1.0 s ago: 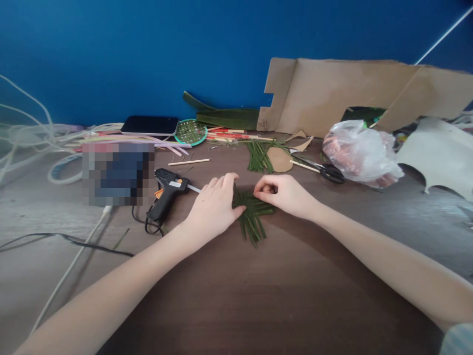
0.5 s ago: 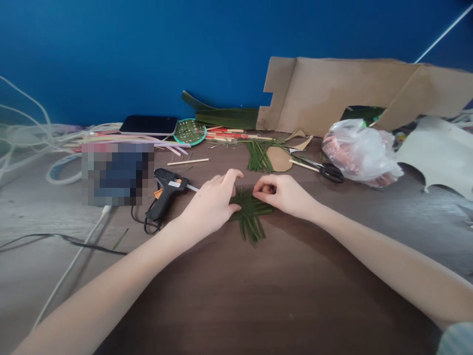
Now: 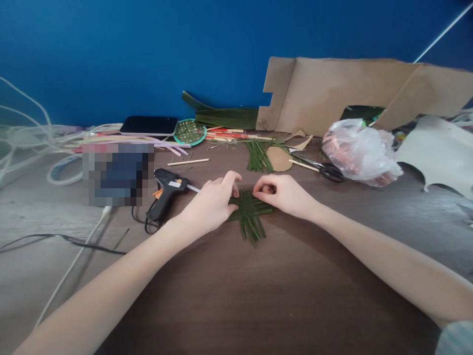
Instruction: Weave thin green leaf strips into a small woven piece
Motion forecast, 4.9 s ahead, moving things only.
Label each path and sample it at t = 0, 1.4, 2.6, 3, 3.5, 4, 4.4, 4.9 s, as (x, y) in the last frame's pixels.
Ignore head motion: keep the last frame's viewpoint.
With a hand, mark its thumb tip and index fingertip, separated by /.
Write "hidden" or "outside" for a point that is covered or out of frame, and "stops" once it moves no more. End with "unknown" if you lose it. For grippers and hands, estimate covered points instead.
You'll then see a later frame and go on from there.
left hand: (232, 207)/(241, 185) (238, 194)/(235, 200) (229, 196)/(230, 202) stops
right hand: (256, 194)/(257, 197) (247, 190)/(237, 192) (246, 202)/(242, 196) (243, 200)/(241, 193) (243, 198)/(240, 190) (244, 198)/(240, 194) stops

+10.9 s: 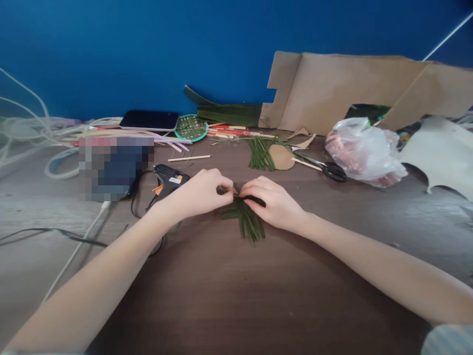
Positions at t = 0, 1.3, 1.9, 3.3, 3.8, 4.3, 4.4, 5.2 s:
left hand: (229, 194)/(228, 202) (233, 190)/(240, 194) (228, 193)/(236, 195) (239, 195)/(236, 199) stops
right hand: (246, 199)/(240, 200) (252, 200)/(249, 187) (248, 195)/(247, 192) (250, 188)/(249, 193) (255, 193)/(248, 197) (257, 193)/(246, 197) (257, 193)/(246, 199) (255, 193)/(245, 195)

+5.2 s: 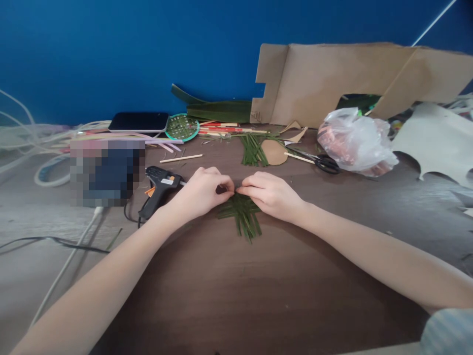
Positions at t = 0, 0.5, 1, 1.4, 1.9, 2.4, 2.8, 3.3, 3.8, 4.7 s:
right hand: (247, 191)/(238, 193) (249, 196)/(243, 201) (247, 189)/(244, 190) (241, 191)/(249, 190) (242, 192)/(249, 194) (243, 194)/(250, 194) (243, 195)/(251, 195) (243, 199)/(250, 198) (246, 196)/(249, 190) (249, 193)/(247, 194)

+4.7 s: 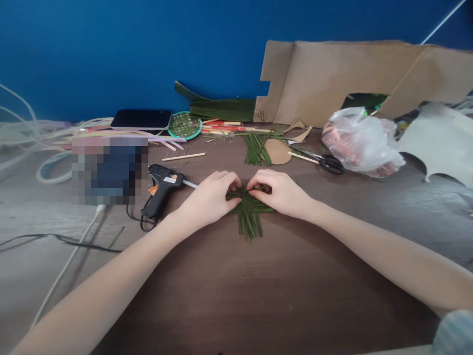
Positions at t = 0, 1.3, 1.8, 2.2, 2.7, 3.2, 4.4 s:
left hand: (236, 199)/(238, 191) (244, 190)/(241, 193) (239, 189)/(240, 193) stops
right hand: (252, 192)/(250, 193) (246, 187)/(243, 188) (256, 183)/(249, 182) (256, 184)/(248, 185) (253, 188)/(248, 190) (247, 193)/(252, 195) (249, 192)/(252, 194)

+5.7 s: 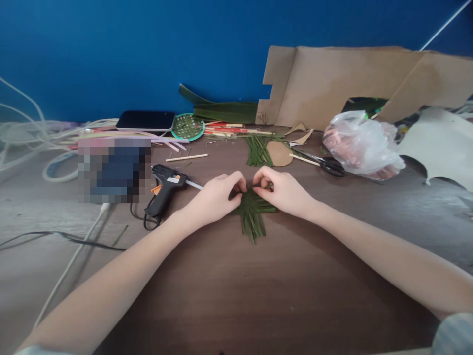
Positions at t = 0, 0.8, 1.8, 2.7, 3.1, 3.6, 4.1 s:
left hand: (238, 196)/(243, 193) (242, 201)/(244, 194) (242, 200)/(245, 194) (245, 199)/(256, 193) (242, 201)/(249, 192) stops
right hand: (257, 190)/(257, 187) (255, 190)/(260, 191) (255, 192)/(259, 192) (252, 177)/(252, 184) (260, 196)/(255, 186) (259, 216)/(258, 194) (256, 216)/(257, 195)

